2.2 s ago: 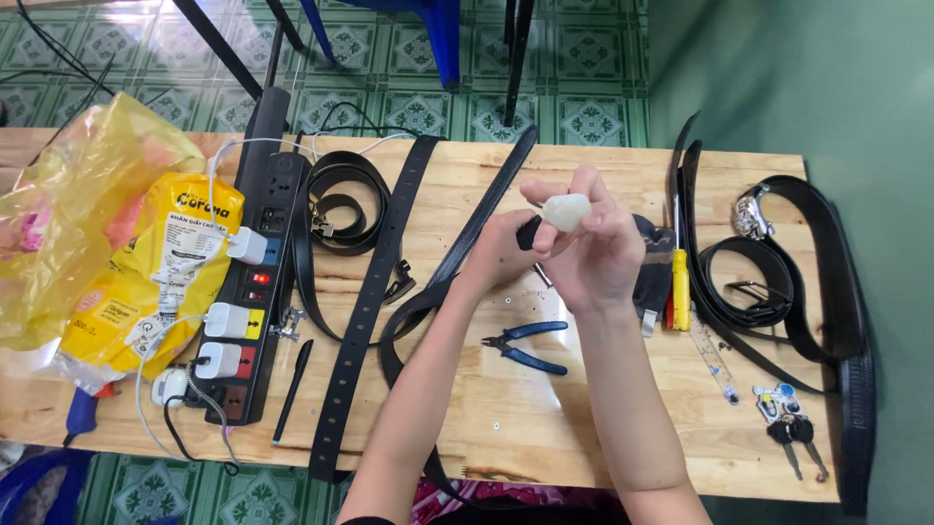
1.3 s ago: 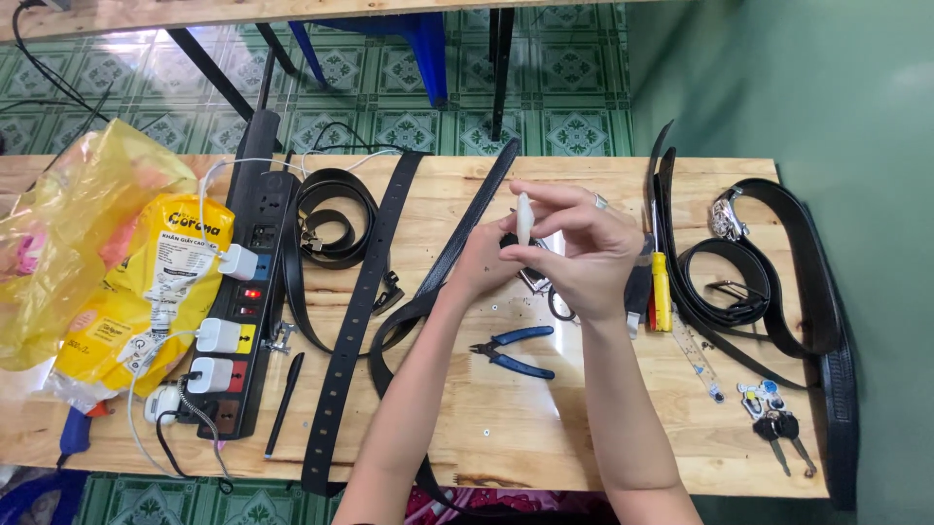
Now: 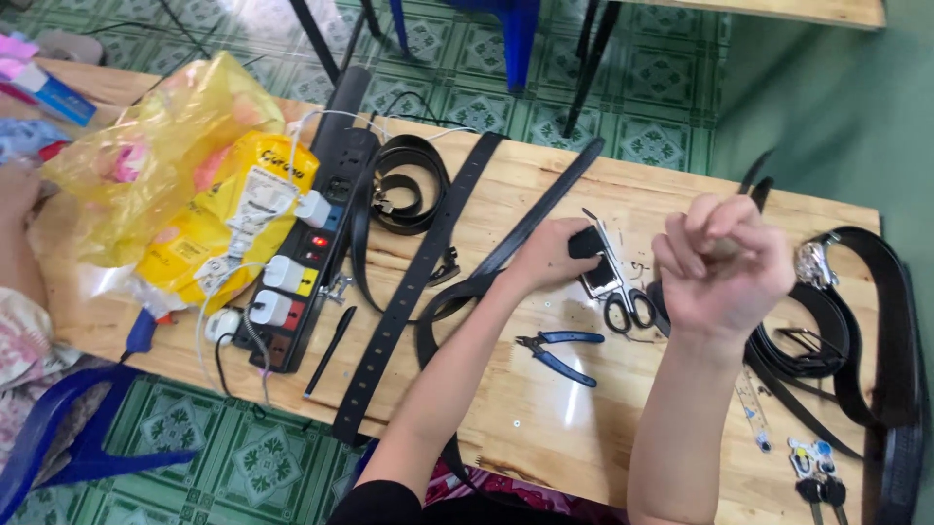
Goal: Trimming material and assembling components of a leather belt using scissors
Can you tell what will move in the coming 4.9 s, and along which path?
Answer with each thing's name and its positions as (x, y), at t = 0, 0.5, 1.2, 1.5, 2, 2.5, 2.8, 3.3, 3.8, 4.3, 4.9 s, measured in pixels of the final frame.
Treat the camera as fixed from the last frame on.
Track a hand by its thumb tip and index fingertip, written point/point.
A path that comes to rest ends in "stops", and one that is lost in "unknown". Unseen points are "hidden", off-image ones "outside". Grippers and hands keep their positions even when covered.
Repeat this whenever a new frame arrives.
small pale whitish stone: (721, 251) (732, 246) (747, 240) (753, 238) (629, 232) (600, 220) (584, 214) (574, 203) (579, 226) (562, 240) (572, 258)
black-handled scissors: (622, 289) (622, 289) (622, 289) (622, 289) (622, 289) (622, 289) (631, 296) (653, 273) (639, 275) (608, 278) (597, 289)
left hand: (594, 259)/(594, 248) (596, 257)/(588, 250) (601, 266)/(603, 234) (617, 265)/(603, 237) (609, 257)/(608, 228) (614, 242)/(616, 226) (594, 223)/(593, 196) (583, 205)/(580, 184) (591, 233)/(576, 213) (568, 247)/(565, 225) (577, 264)/(577, 237)
right hand: (725, 225)/(719, 234) (726, 227)/(757, 265) (772, 214)/(771, 257) (798, 234)/(753, 214) (617, 239)/(644, 210) (600, 228)/(613, 225) (628, 327)/(646, 328) (644, 294)/(651, 296) (606, 290)/(619, 296) (584, 313)/(620, 298) (572, 316)/(609, 307)

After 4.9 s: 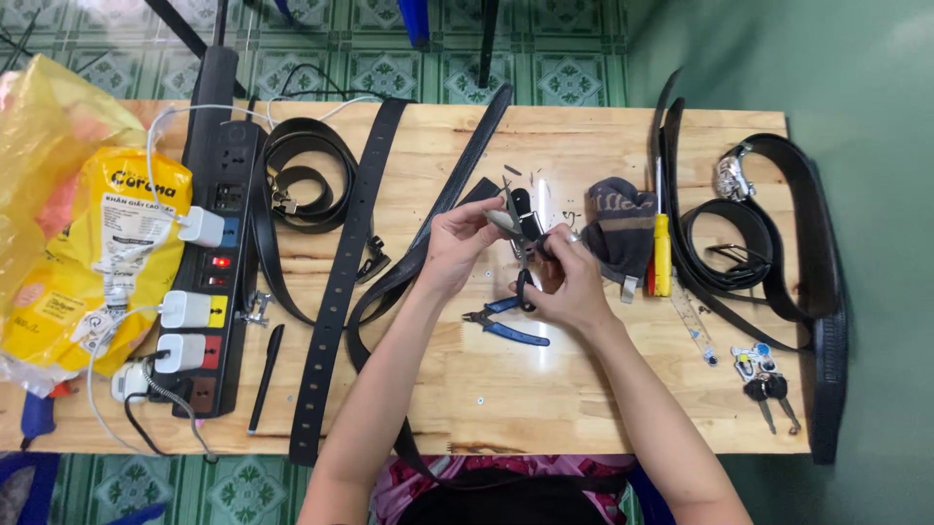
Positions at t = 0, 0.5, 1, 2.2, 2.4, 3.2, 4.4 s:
left hand: (505, 227)/(501, 199) (512, 230)/(508, 207) (515, 230)/(499, 214) (512, 236)/(498, 217) (509, 234)/(493, 218) (502, 229)/(487, 211) (498, 225)/(500, 218)
right hand: (511, 282)/(545, 265) (515, 281)/(547, 268) (516, 284)/(543, 273) (520, 289)/(546, 278) (522, 288)/(548, 282) (531, 285)/(553, 283) (507, 285)/(545, 281)

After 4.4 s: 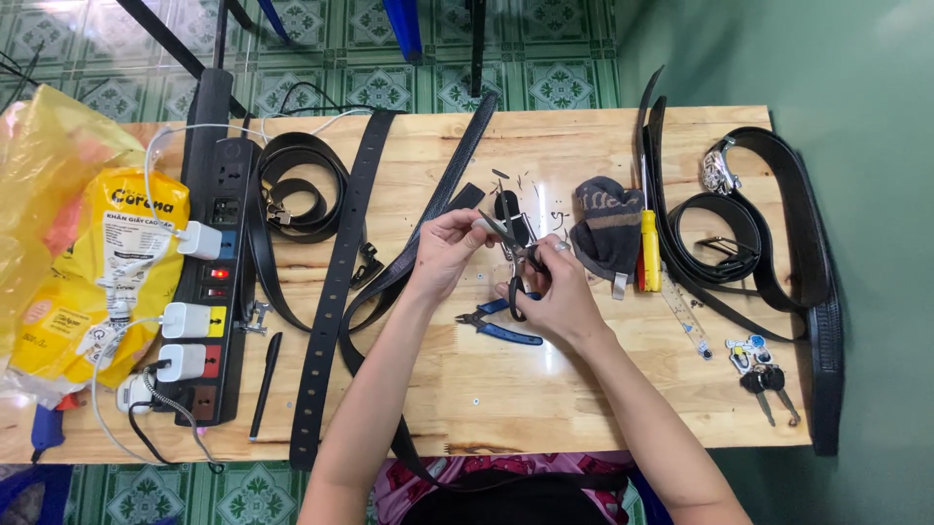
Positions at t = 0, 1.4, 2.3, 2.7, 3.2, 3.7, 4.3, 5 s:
left hand: (484, 228)/(487, 220) (486, 231)/(481, 226) (488, 237)/(483, 235) (487, 232)/(482, 230) (491, 243)/(489, 235) (496, 246)/(490, 242) (489, 231)/(490, 225) (483, 226)/(489, 212)
right hand: (495, 285)/(533, 280) (515, 290)/(537, 281) (511, 294)/(535, 283) (513, 288)/(541, 281) (503, 299)/(534, 278) (496, 297)/(533, 282) (520, 285)/(539, 276) (519, 281)/(540, 275)

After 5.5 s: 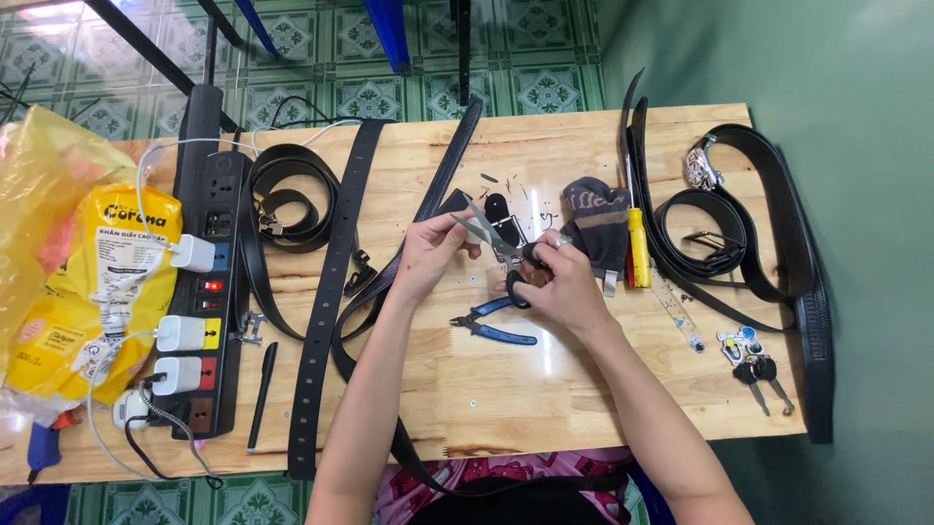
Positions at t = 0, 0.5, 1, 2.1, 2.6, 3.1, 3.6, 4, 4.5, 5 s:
small pale whitish stone: (471, 223) (471, 224) (471, 217) (461, 212) (473, 217) (484, 230) (492, 232) (484, 224) (462, 214) (457, 208)
left hand: (466, 222)/(478, 211) (460, 215)/(477, 208) (460, 214)/(470, 199) (459, 220)/(456, 194) (465, 225)/(469, 202) (478, 234)/(485, 212) (490, 245)/(498, 221) (485, 239)/(488, 210) (461, 227)/(469, 199) (452, 221)/(456, 188)
right hand: (516, 281)/(535, 274) (520, 280)/(533, 276) (520, 275)/(534, 273) (499, 272)/(528, 268) (508, 277)/(528, 264) (500, 292)/(527, 257) (498, 293)/(530, 257) (496, 292)/(530, 261) (488, 287)/(529, 260) (494, 282)/(529, 261)

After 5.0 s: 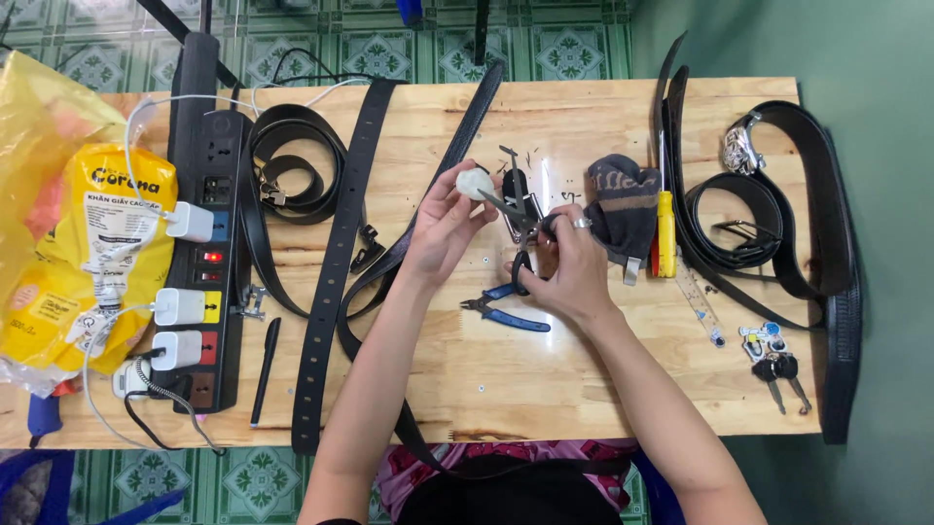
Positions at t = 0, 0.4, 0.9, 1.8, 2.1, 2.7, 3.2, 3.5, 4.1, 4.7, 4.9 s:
small pale whitish stone: (474, 184) (468, 183) (450, 176) (460, 179) (439, 178) (453, 178) (455, 181) (448, 177) (444, 176) stops
black-handled scissors: (525, 223) (515, 232) (512, 241) (537, 236) (528, 240) (503, 255) (499, 258) (497, 260) stops
left hand: (468, 198)/(473, 162) (460, 194)/(467, 160) (440, 180)/(451, 154) (456, 185)/(460, 159) (432, 174)/(444, 150) (448, 186)/(448, 161) (454, 190)/(456, 164) (444, 188)/(443, 170) (438, 183)/(441, 170) stops
right hand: (510, 265)/(548, 245) (514, 273)/(542, 251) (510, 279)/(537, 267) (516, 258)/(537, 268) (545, 264)/(533, 287) (528, 274)/(512, 304) (514, 282)/(506, 301) (512, 285)/(504, 304) (510, 283)/(503, 305) stops

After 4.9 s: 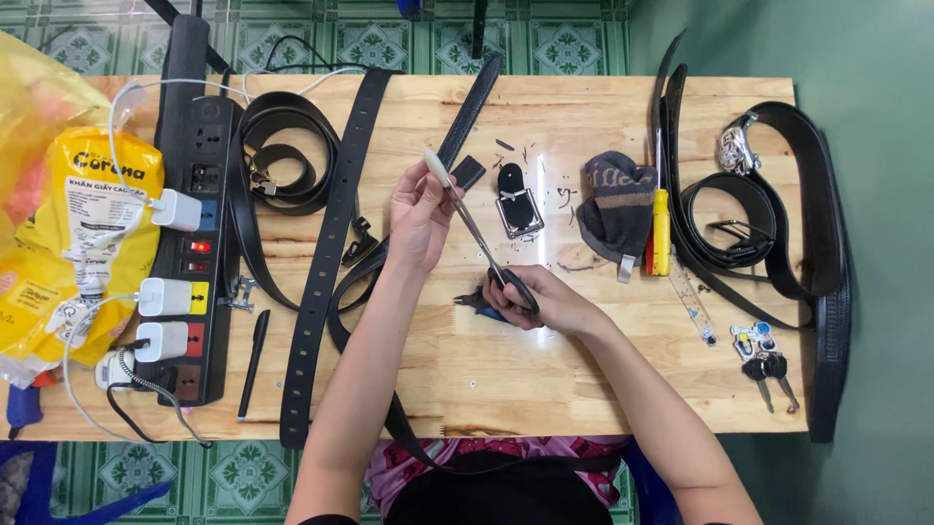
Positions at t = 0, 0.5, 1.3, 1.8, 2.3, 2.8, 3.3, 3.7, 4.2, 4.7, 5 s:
small pale whitish stone: (436, 168) (436, 168) (434, 165) (432, 167) (431, 170) (433, 171) (457, 182) stops
left hand: (434, 177)/(433, 161) (433, 178)/(432, 161) (429, 172)/(431, 158) (412, 161)/(422, 152) (414, 159)/(419, 151) (419, 161)/(427, 147) (447, 171)/(454, 159) stops
right hand: (499, 282)/(497, 303) (499, 278)/(497, 300) (499, 274)/(498, 300) (503, 270)/(502, 300) (499, 269)/(504, 301) (508, 266)/(511, 284) (491, 310)/(496, 318) (493, 320)/(511, 316) (494, 323)/(511, 314) (500, 329)/(513, 314) (497, 331)/(514, 314)

